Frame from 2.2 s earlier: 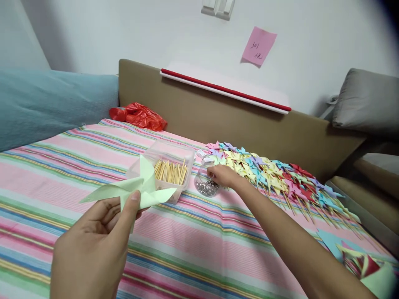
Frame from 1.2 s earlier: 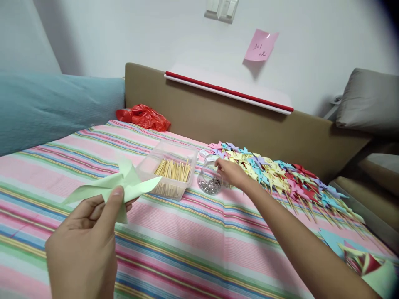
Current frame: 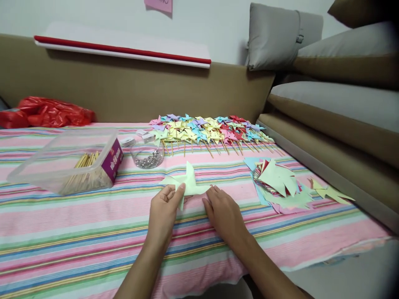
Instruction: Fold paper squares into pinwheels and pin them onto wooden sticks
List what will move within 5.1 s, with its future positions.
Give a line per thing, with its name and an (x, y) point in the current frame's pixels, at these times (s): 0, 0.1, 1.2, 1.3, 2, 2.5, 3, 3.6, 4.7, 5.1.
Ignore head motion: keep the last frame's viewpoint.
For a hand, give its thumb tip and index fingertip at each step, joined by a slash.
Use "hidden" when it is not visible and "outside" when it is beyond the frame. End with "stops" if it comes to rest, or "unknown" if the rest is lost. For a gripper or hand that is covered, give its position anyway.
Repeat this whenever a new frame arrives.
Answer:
light green paper pinwheel: (186, 184) (186, 185) (199, 182) (199, 183) (202, 183) (204, 182) (204, 186) (194, 199) (204, 170) (196, 174)
left hand: (188, 185)/(185, 194) (188, 185)/(184, 194) (197, 188)/(192, 201) (197, 188)/(191, 202) (200, 191)/(201, 195) (201, 192)/(201, 190) (197, 193)/(200, 190) (194, 197)/(198, 194) (114, 161)/(105, 166) (89, 134)/(82, 134)
right hand: (206, 198)/(204, 194) (209, 197)/(205, 196) (204, 191)/(201, 193) (204, 191)/(202, 193) (205, 190)/(205, 192) (204, 190)/(205, 181) (203, 190)/(202, 188) (208, 196)/(202, 196) (205, 169)/(199, 171) (197, 171)/(192, 172)

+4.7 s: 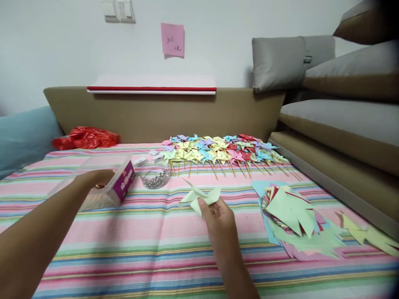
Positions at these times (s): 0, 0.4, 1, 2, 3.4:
light green paper pinwheel: (201, 198) (192, 203) (164, 242) (153, 272) (129, 298)
wooden stick: hidden (97, 147) (183, 207) (199, 235) (196, 245)
left hand: (127, 181)/(120, 185) (108, 161)/(103, 161) (183, 217)/(188, 205) (194, 242)/(194, 235) (185, 254)/(195, 251)
right hand: (200, 198)/(197, 198) (191, 201)/(189, 200) (208, 218)/(205, 218) (208, 236)/(211, 237) (208, 245)/(211, 239)

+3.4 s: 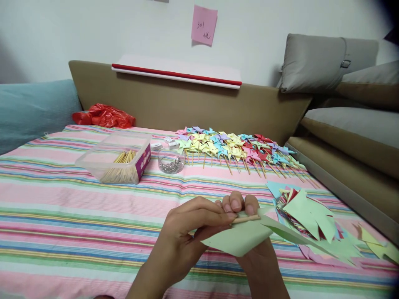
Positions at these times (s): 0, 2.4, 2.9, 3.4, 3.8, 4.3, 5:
light green paper pinwheel: (252, 232) hidden (281, 157) stops
light green slit paper square: (310, 213) (310, 213) (310, 213) (310, 213) (306, 205) (310, 208) (315, 207)
wooden stick: (238, 220) hidden (289, 167) hidden hidden hidden hidden

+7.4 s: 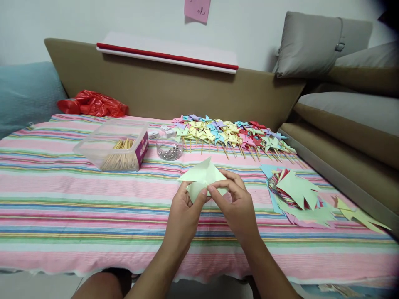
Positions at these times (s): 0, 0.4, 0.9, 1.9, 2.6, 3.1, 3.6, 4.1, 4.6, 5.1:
light green slit paper square: (204, 179) (205, 180) (213, 192) (195, 177) (194, 175) (201, 178) (203, 179) (202, 180) (201, 180) (206, 180)
left hand: (211, 186)/(206, 181) (209, 186)/(206, 182) (214, 194)/(214, 183) (193, 178)/(194, 180) (192, 179)/(194, 184) (201, 182)/(201, 187) (204, 185)/(203, 188) (202, 184)/(203, 188) (202, 185)/(203, 185) (205, 185)/(202, 184)
right hand: (211, 187)/(210, 189) (212, 186)/(220, 177) (212, 192)/(209, 186) (216, 182)/(215, 175) (202, 194)/(199, 196) (208, 190)/(209, 192) (209, 189)/(212, 195) (208, 190)/(204, 183) (208, 188)/(209, 185) (223, 178)/(218, 173)

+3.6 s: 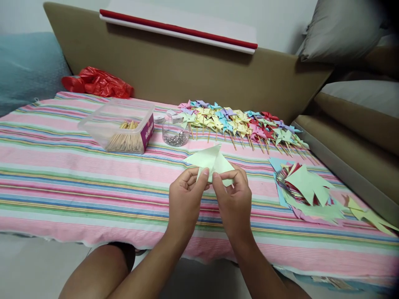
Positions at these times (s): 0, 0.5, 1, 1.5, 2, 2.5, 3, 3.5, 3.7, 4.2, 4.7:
light green slit paper square: (210, 164) (209, 165) (209, 165) (214, 166) (222, 176) (223, 168) (216, 168) (196, 160) (197, 160) (207, 163) (208, 163)
left hand: (212, 169)/(210, 174) (209, 169)/(209, 174) (210, 170)/(210, 170) (213, 170)/(209, 169) (220, 178)/(211, 161) (222, 175)/(221, 172) (214, 171)/(212, 178) (194, 160)/(194, 163) (198, 162)/(197, 169) (208, 168)/(207, 176) (210, 168)/(208, 178)
right hand: (216, 175)/(218, 181) (216, 176)/(212, 168) (215, 174)/(217, 171) (233, 164)/(227, 160) (223, 176)/(217, 170) (223, 168)/(219, 162) (219, 169)/(215, 164) (205, 184)/(208, 169) (205, 181)/(203, 181) (214, 172)/(214, 175) (213, 172)/(213, 176)

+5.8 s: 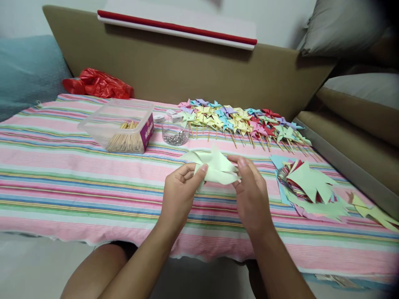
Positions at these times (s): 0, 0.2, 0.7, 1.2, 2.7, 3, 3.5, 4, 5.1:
light green slit paper square: (212, 167) (218, 173) (219, 175) (217, 167) (207, 165) (209, 165) (211, 166) (210, 166) (188, 148)
left hand: (210, 166)/(210, 174) (218, 172)/(215, 182) (219, 176)/(219, 176) (217, 170)/(216, 173) (209, 166)/(205, 177) (210, 167)/(206, 179) (213, 168)/(209, 179) (211, 166)/(205, 181) (187, 147)/(184, 157)
right hand: (236, 160)/(229, 159) (224, 174)/(215, 171) (218, 174)/(216, 169) (215, 168)/(217, 169) (215, 171)/(214, 171) (216, 171)/(216, 172) (216, 171)/(216, 176) (215, 170)/(223, 166) (226, 161)/(219, 159)

